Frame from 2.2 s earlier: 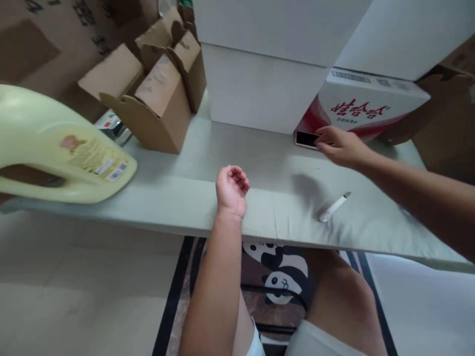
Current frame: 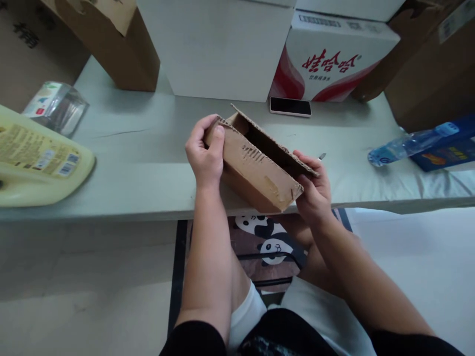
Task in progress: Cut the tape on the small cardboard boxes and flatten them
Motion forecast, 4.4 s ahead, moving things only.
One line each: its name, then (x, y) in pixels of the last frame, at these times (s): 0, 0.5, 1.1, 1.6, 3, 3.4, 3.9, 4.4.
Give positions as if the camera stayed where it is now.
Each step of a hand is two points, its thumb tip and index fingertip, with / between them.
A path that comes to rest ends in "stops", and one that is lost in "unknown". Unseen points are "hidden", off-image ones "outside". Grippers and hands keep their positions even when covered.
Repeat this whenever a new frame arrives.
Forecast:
small brown cardboard box: (260, 163) (272, 163) (303, 169) (315, 120) (361, 190) (375, 191) (355, 188) (336, 181)
white utility knife: (321, 157) (321, 157) (321, 157) (321, 157) (321, 157) (317, 164) (377, 146) (388, 184)
left hand: (222, 124)/(217, 120) (226, 129)/(230, 123) (234, 146)/(242, 138) (248, 151)/(254, 151) (329, 227)/(320, 202) (331, 226)/(325, 205) (330, 227)/(316, 204) (322, 217)/(307, 199)
right hand: (296, 175)/(295, 162) (310, 187)/(294, 174) (337, 180)/(317, 162) (346, 199)/(313, 165) (349, 193)/(331, 177) (305, 179)/(297, 173) (351, 163)/(344, 161) (406, 185)/(381, 188)

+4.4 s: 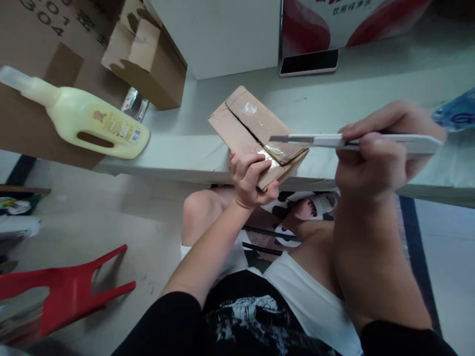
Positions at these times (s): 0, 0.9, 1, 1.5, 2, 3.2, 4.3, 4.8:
small brown cardboard box: (256, 133) (256, 132) (257, 132) (259, 131) (260, 131) (259, 131) (241, 113) (262, 113)
white utility knife: (360, 142) (316, 164) (311, 161) (323, 167) (337, 163) hidden (325, 122) hidden
left hand: (277, 181)/(270, 164) (277, 182)/(271, 164) (276, 182)/(272, 165) (276, 183)/(272, 165) (276, 182)/(272, 163) (275, 179)/(271, 161) (207, 126)/(202, 127) unknown
right hand: (348, 135)/(326, 144) (316, 168)/(301, 173) (317, 166)/(300, 171) (327, 168)/(311, 175) (336, 163)/(317, 168) unknown

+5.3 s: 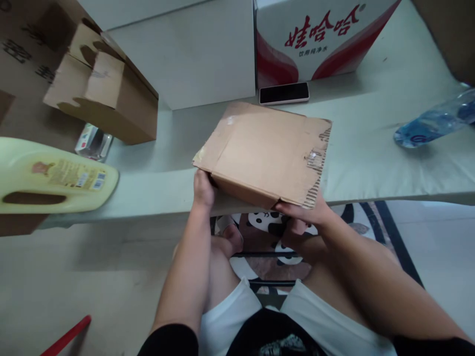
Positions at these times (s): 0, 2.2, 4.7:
small brown cardboard box: (263, 155) (273, 139) (273, 139)
right hand: (272, 207)/(275, 187) (316, 173)/(329, 153) (330, 292)/(327, 288)

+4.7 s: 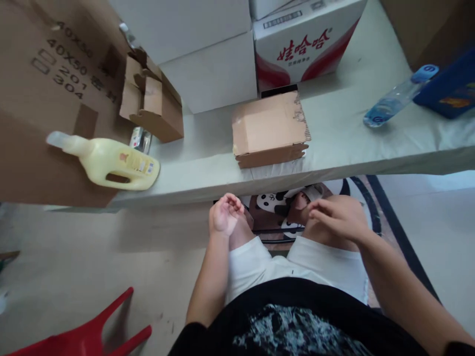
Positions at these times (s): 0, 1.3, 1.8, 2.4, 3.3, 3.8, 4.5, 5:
small brown cardboard box: (270, 129) (266, 160) (269, 156) (264, 142) (323, 84) (360, 48) stops
small brown cardboard box: (154, 102) (154, 102) (154, 102) (154, 102) (154, 102) (154, 102) (154, 102) (148, 109)
left hand: (226, 197)/(235, 201) (219, 148)/(230, 150) (223, 141)/(244, 143) (231, 143)/(233, 142) (221, 134)/(225, 137) (224, 131)/(228, 134) (202, 137)/(207, 140) (186, 146)/(190, 148)
right hand: (307, 213)/(308, 216) (307, 149)/(302, 155) (302, 151)/(307, 138) (309, 148)/(308, 150) unknown

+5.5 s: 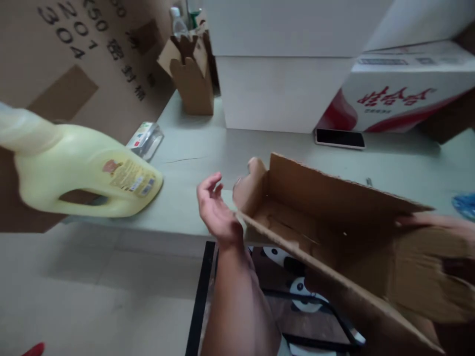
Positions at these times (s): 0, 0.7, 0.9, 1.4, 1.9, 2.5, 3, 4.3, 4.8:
small brown cardboard box: (236, 141) (342, 207) (338, 199) (335, 199) (311, 183) (343, 179) (311, 195) (316, 195) (312, 192)
white utility knife: (369, 183) (369, 183) (369, 183) (369, 183) (369, 183) (369, 183) (369, 183) outside (453, 263)
left hand: (206, 195)/(224, 188) (319, 211)/(323, 198) (325, 192)/(323, 192) (321, 199)/(324, 169) (284, 187)/(295, 177) (326, 199)/(320, 222) (314, 192)/(298, 167) (327, 196)/(310, 177) (323, 193)/(309, 177)

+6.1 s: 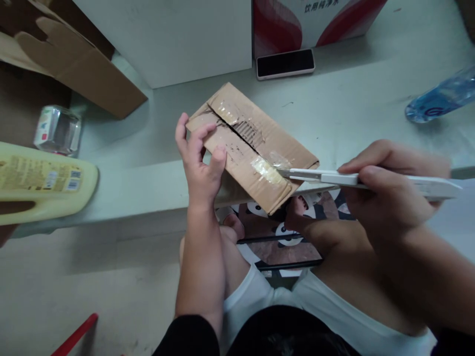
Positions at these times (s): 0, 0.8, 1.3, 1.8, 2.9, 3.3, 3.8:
small brown cardboard box: (252, 146) (252, 146) (249, 147) (254, 129) (250, 124) (226, 119) (269, 125)
white utility knife: (364, 181) (369, 182) (364, 184) (373, 178) (383, 128) (316, 131) hidden
left hand: (225, 151)/(215, 129) (220, 144)/(204, 126) (215, 143)/(203, 126) (270, 208)/(252, 140) (237, 175)/(218, 124) (188, 147)/(177, 125) (206, 140)/(204, 145)
right hand: (352, 172)/(344, 183) (367, 174)/(358, 180) (361, 175)/(356, 181) (387, 165)/(356, 170) (367, 142)/(354, 122) (302, 156)/(308, 136) (296, 162)/(291, 144)

